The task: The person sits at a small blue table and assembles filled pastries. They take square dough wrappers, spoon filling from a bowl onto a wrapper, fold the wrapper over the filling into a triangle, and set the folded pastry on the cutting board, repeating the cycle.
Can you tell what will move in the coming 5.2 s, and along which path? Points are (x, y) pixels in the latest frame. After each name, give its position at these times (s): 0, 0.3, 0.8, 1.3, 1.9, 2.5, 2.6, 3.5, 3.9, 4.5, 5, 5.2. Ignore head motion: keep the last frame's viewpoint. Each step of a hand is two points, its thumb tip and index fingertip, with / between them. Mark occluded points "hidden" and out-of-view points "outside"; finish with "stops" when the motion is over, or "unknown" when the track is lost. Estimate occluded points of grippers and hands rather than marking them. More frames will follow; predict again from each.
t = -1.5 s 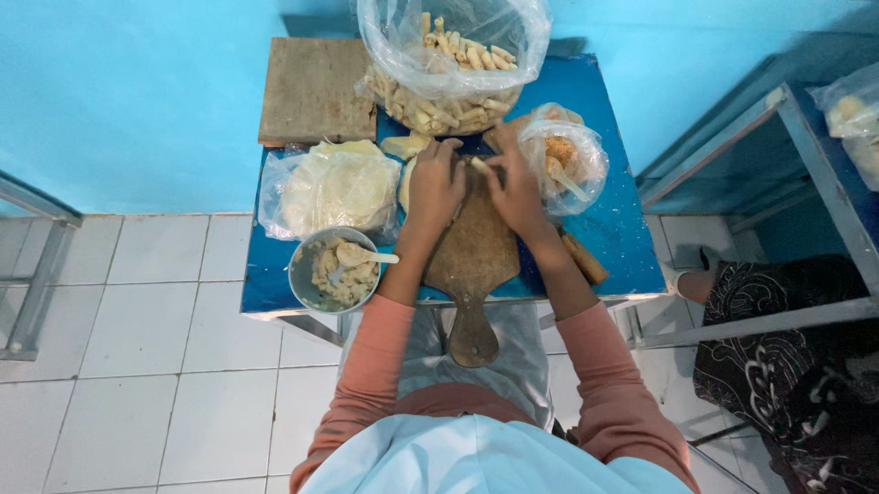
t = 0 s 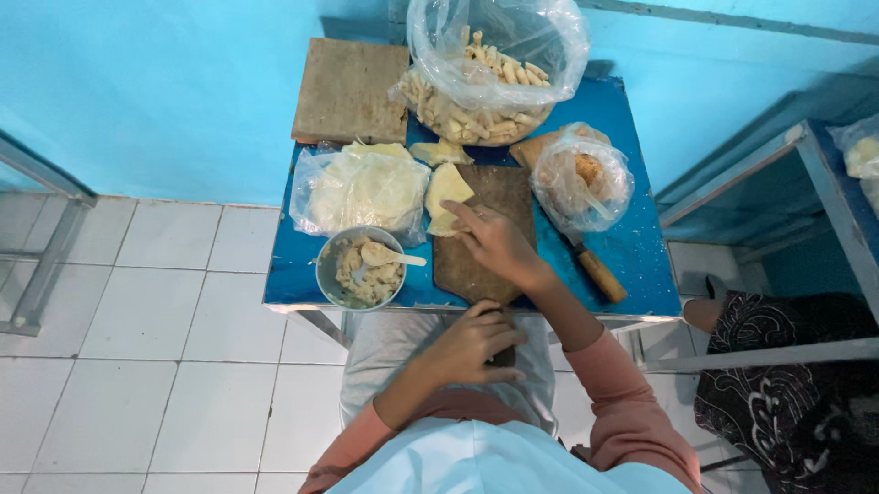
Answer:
wooden paddle cutting board: (483, 254) (485, 258) (488, 276) (490, 283) (489, 283) (487, 289) (486, 284) (492, 269) stops
stack of dough wrappers: (446, 195) (446, 195) (446, 195) (446, 195) (446, 195) (447, 201) (459, 201) (485, 280) (492, 283) (496, 285) (491, 288) (498, 280)
thin dough wrapper: hidden (488, 214) (492, 232) (496, 238) (495, 233) (503, 228) stops
left hand: (519, 378)/(520, 340) (518, 381)/(520, 349) (526, 416)/(531, 377) (531, 425)/(535, 383) (532, 422)/(534, 382) (524, 406)/(528, 375) (509, 368)/(510, 352) (486, 313)/(478, 307) (486, 321)/(470, 318) (490, 326)/(481, 316) (475, 324)/(466, 313) (483, 327)/(476, 313)
right hand: (457, 237)/(443, 202) (505, 205)/(515, 173) (504, 255)/(506, 225) (514, 240)/(512, 208) (508, 219)/(497, 183) (450, 235)/(436, 196) (472, 218)/(471, 182) (494, 322)/(515, 286) (492, 325)/(513, 284) (501, 321)/(523, 280) (495, 319)/(526, 264) (490, 325)/(523, 268)

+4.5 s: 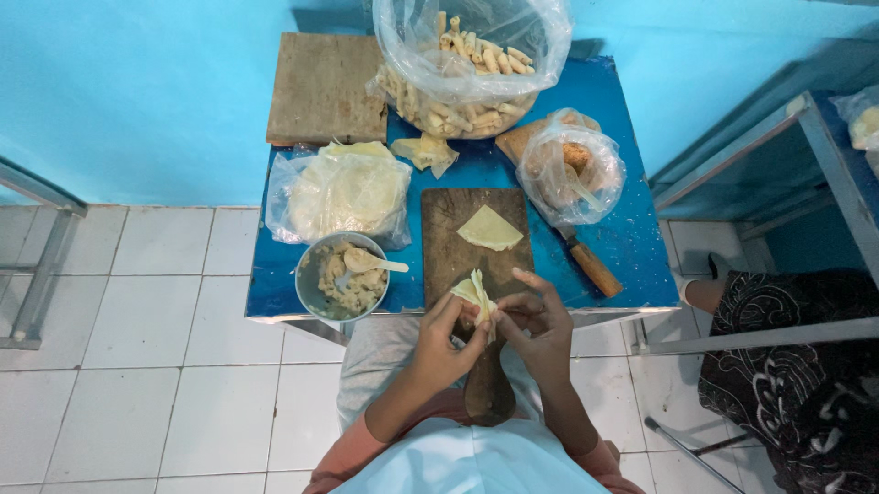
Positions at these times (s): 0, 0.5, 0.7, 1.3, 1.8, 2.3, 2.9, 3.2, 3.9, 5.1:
stack of dough wrappers: (475, 296) (470, 299) (477, 293) (450, 294) (441, 295) (445, 298) (456, 300) (449, 299) (446, 299) (470, 294)
thin dough wrapper: hidden hidden hidden (499, 296) (490, 270) (481, 241) stops
thin dough wrapper: hidden hidden hidden hidden hidden hidden (481, 303) (512, 278) (485, 252) (488, 252)
left hand: (485, 323)/(475, 314) (470, 321)/(460, 311) (477, 324)/(469, 311) (440, 308)/(436, 299) (435, 313)/(424, 299) (443, 318)/(431, 303) (462, 312)/(459, 311) (429, 304)/(432, 301) (425, 305)/(427, 304) (482, 318)/(464, 307)
right hand: (497, 317)/(517, 274) (490, 316)/(519, 258) (485, 322)/(516, 262) (517, 292)/(525, 262) (512, 233)/(510, 223) (498, 257)/(492, 231) (489, 300)/(496, 265) (537, 276)/(538, 249) (506, 269)/(496, 256) (492, 313)/(509, 275)

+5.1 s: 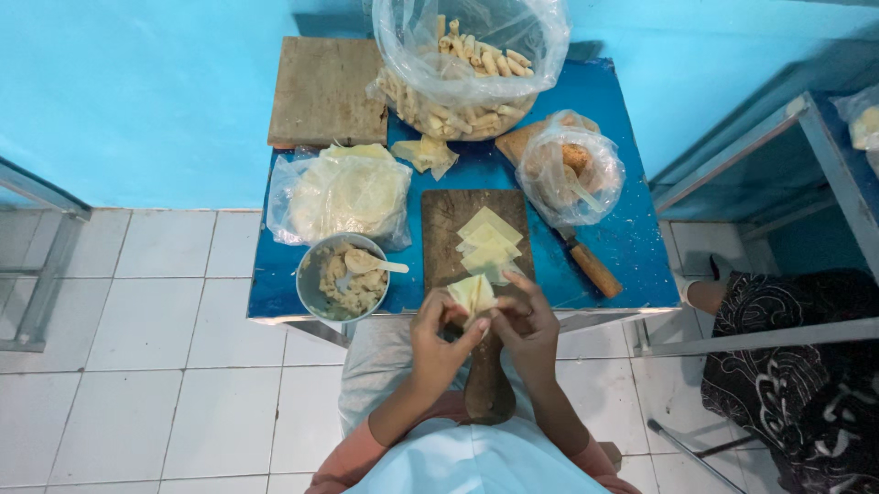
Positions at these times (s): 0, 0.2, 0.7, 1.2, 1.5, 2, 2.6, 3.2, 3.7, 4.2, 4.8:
stack of dough wrappers: (471, 295) (459, 304) (441, 298) (440, 294) (463, 297) (463, 310) (438, 300) (474, 303) (478, 311) (452, 311) (432, 301)
thin dough wrapper: hidden (488, 302) (497, 269) (487, 283) (494, 276) stops
thin dough wrapper: hidden hidden hidden hidden hidden (492, 311) (487, 289) stops
thin dough wrapper: hidden hidden hidden hidden hidden hidden hidden hidden hidden (508, 304) (476, 304)
left hand: (483, 319)/(465, 308) (461, 302)/(454, 296) (434, 297)/(433, 283) (428, 297)/(429, 284) (460, 311)/(459, 312) (455, 309)/(460, 303) (417, 296)/(423, 294) (471, 323)/(467, 321) (474, 325)/(467, 322) (432, 305)/(439, 296) (411, 298)/(417, 295)
right hand: (493, 314)/(509, 276) (501, 307)/(511, 271) (519, 272)/(517, 260) (493, 303)/(493, 278) (474, 328)/(501, 286) (508, 303)/(517, 274) (495, 305)/(491, 286) (482, 333)/(508, 289) (486, 329)/(512, 289) (533, 302)/(534, 275) (491, 324)/(495, 301)

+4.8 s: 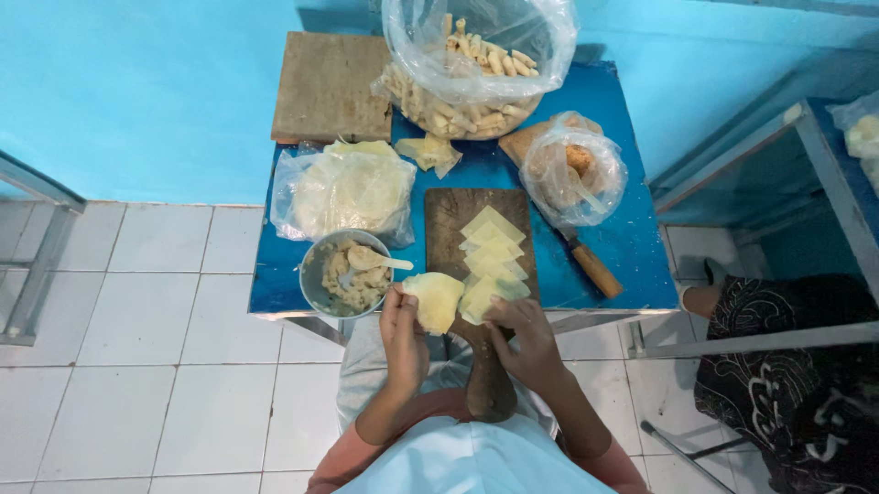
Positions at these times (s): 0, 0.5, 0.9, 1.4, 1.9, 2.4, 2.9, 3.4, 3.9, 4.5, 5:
stack of dough wrappers: (434, 299) (472, 312) (447, 228) (441, 202) stops
white plastic spoon: (375, 259) (375, 259) (375, 259) (375, 259) (378, 254) (379, 281) (383, 271) (385, 267) stops
left hand: (411, 296)/(417, 293) (460, 317)/(458, 310) (458, 310)/(452, 283) (526, 435)/(526, 400) (499, 364)/(497, 347) (418, 296)/(441, 281) (426, 290)/(447, 304) (430, 284)/(448, 299) (431, 286)/(448, 290) (429, 285)/(445, 300) (430, 284)/(446, 300)
right hand: (490, 324)/(495, 300) (489, 319)/(503, 258) (461, 213)/(466, 164) (436, 260)/(428, 221) (408, 253)/(400, 224) (424, 280)/(415, 245) (428, 306)/(390, 271) (426, 292)/(401, 276) (425, 295)/(393, 270) (424, 283)/(370, 261) (426, 285)/(383, 262)

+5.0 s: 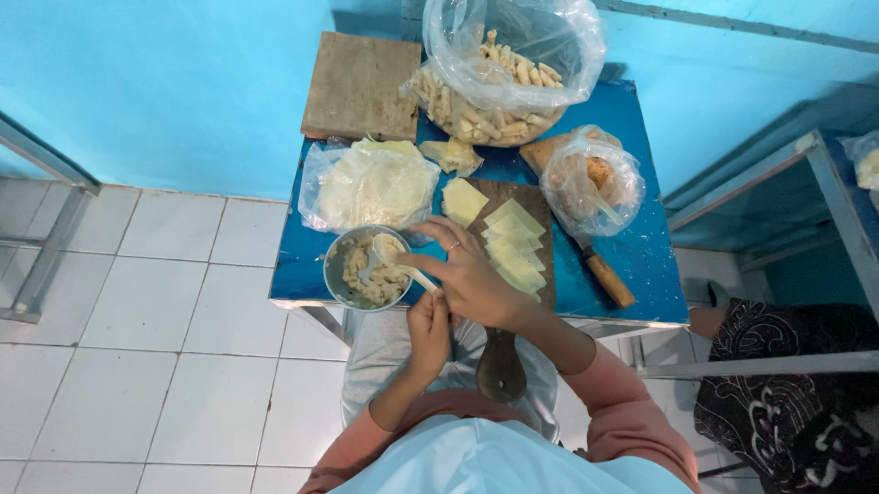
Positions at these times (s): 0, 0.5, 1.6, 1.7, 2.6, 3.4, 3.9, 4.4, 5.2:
white plastic spoon: (398, 259) (398, 259) (371, 267) stops
left hand: (441, 285)/(455, 302) (439, 284)/(456, 304) (477, 337)/(477, 317) (491, 338)/(493, 310) (494, 332)/(491, 296) (493, 298)/(493, 271) (491, 296)/(493, 271) (499, 272)/(500, 248) (497, 270)/(501, 251)
right hand: (438, 285)/(398, 259) (442, 299)/(411, 271) (538, 298)/(506, 280) (531, 304)/(502, 284) (523, 292)/(507, 274) (528, 280)/(506, 253) (526, 276)/(502, 255) (535, 258)/(511, 237) (543, 251)/(518, 233)

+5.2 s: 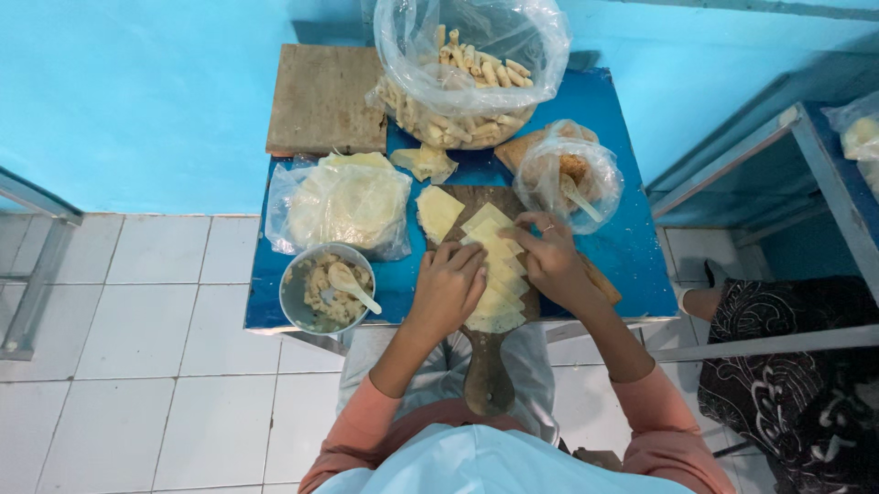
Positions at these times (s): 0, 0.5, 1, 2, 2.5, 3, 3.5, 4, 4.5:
left hand: (483, 274)/(486, 253) (483, 274)/(486, 254) (483, 275)/(488, 254) (485, 273)/(489, 252) (484, 273)/(488, 252) (483, 273)/(488, 252) (427, 342)/(412, 328) (378, 303)/(273, 281) (380, 340)/(281, 363)
right hand: (530, 250)/(503, 234) (528, 245)/(497, 219) (523, 240)/(507, 221) (530, 232)/(504, 203) (518, 232)/(504, 212) (519, 225)/(507, 200) (442, 266)/(384, 251) (433, 288)/(386, 276) (595, 203)/(621, 160)

